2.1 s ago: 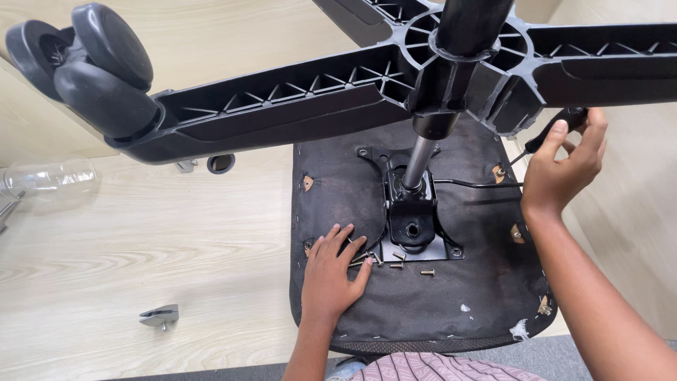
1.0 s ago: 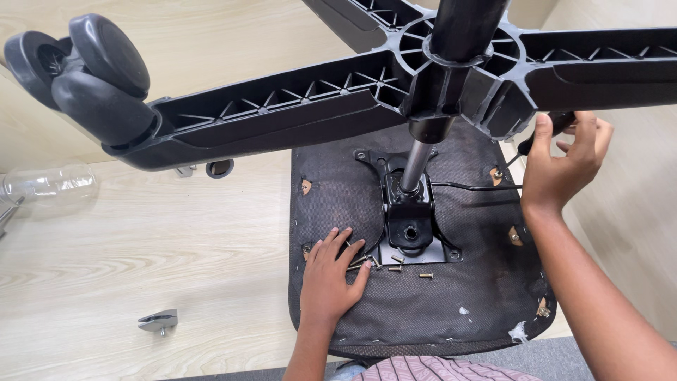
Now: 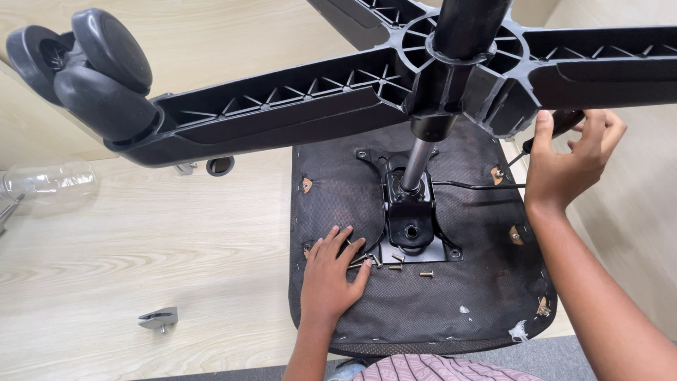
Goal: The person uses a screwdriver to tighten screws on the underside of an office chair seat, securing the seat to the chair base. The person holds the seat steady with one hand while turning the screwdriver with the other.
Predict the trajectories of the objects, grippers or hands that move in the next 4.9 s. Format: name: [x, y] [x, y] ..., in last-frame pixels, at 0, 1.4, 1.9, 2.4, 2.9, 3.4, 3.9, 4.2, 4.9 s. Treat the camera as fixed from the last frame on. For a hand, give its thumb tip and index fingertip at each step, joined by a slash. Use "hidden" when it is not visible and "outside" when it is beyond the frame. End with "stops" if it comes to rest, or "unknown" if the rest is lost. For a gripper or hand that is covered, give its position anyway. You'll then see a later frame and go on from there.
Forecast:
right hand: [546, 123]/[569, 117] [552, 125]/[565, 108] [546, 119]/[566, 115] [543, 122]/[562, 108] [554, 116]/[578, 92] [561, 120]/[569, 106] [561, 118]/[570, 106] [555, 112]/[572, 101] [555, 110]/[573, 102]

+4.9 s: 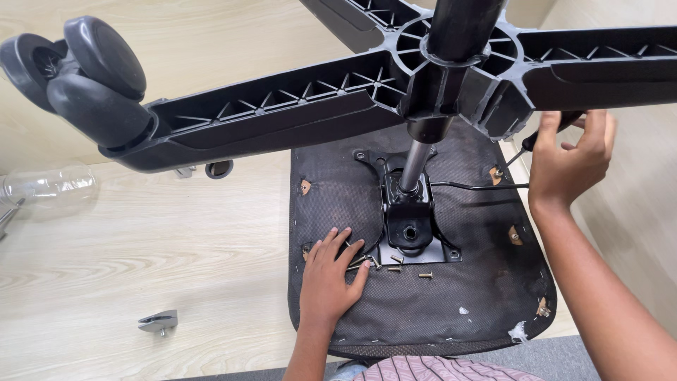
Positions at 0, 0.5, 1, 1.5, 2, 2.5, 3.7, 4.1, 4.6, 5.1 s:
right hand: [552, 110]/[570, 102] [549, 115]/[569, 104] [544, 117]/[555, 107] [550, 119]/[562, 101] [547, 125]/[561, 106] [548, 120]/[558, 101] [567, 124]/[569, 114] [563, 119]/[571, 104] [566, 123]/[573, 106] [552, 119]/[569, 112]

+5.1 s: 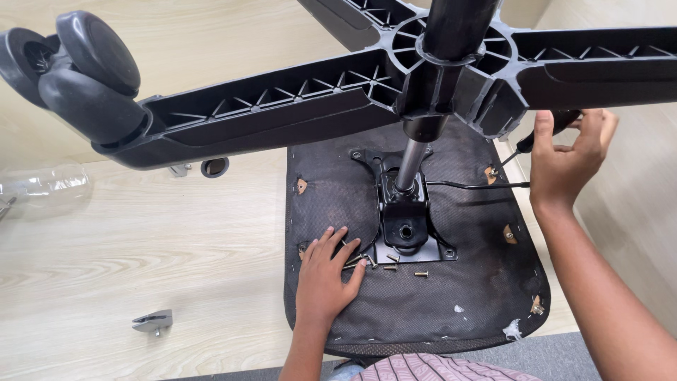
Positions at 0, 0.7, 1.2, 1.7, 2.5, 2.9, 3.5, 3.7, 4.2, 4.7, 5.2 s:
right hand: [547, 120]/[563, 113] [564, 117]/[569, 102] [560, 122]/[569, 116] [545, 122]/[560, 113] [549, 119]/[560, 113] [550, 121]/[569, 113] [565, 122]/[566, 107] [553, 120]/[570, 108] [561, 115]/[573, 98] [564, 116]/[568, 102] [551, 117]/[579, 101]

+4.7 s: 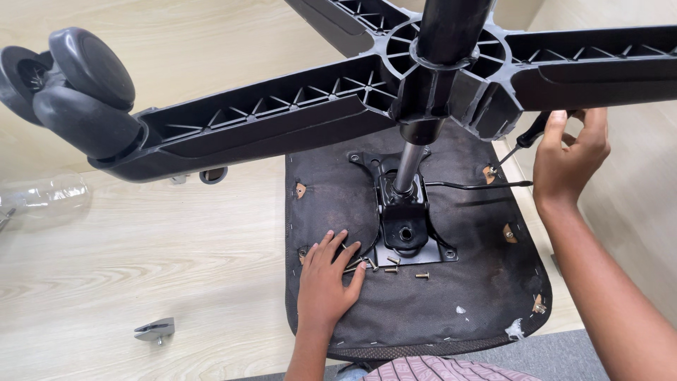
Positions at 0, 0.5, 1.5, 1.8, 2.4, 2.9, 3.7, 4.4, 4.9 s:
right hand: [560, 114]/[562, 100] [546, 115]/[573, 99] [557, 108]/[566, 96] [548, 112]/[565, 96] [550, 112]/[545, 101] [559, 108]/[554, 93] [546, 115]/[568, 105] [553, 113]/[563, 102] [550, 110]/[562, 100]

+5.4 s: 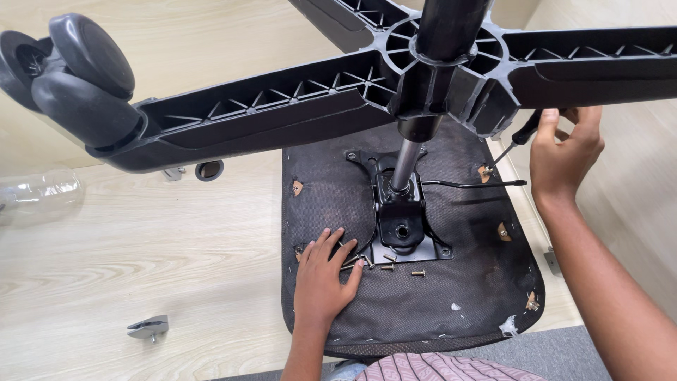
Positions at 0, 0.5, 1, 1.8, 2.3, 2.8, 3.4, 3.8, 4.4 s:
right hand: [552, 105]/[560, 92] [551, 104]/[557, 93] [537, 114]/[558, 93] [532, 108]/[553, 97] [548, 101]/[550, 94] [554, 107]/[548, 97] [548, 105]/[555, 97] [553, 105]/[549, 95] [547, 113]/[562, 102]

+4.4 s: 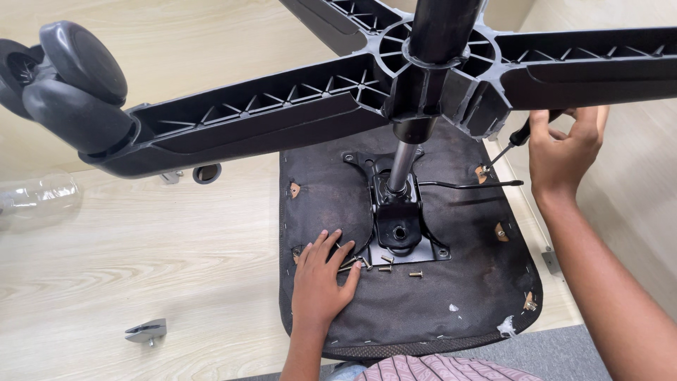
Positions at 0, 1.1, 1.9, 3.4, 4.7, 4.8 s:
black-handled screwdriver: [521, 134] [523, 132] [525, 134] [512, 198] stops
right hand: [542, 111]/[557, 100] [549, 108]/[554, 94] [545, 109]/[567, 91] [479, 154]/[498, 156] [476, 169]/[493, 163] [475, 171]/[493, 164]

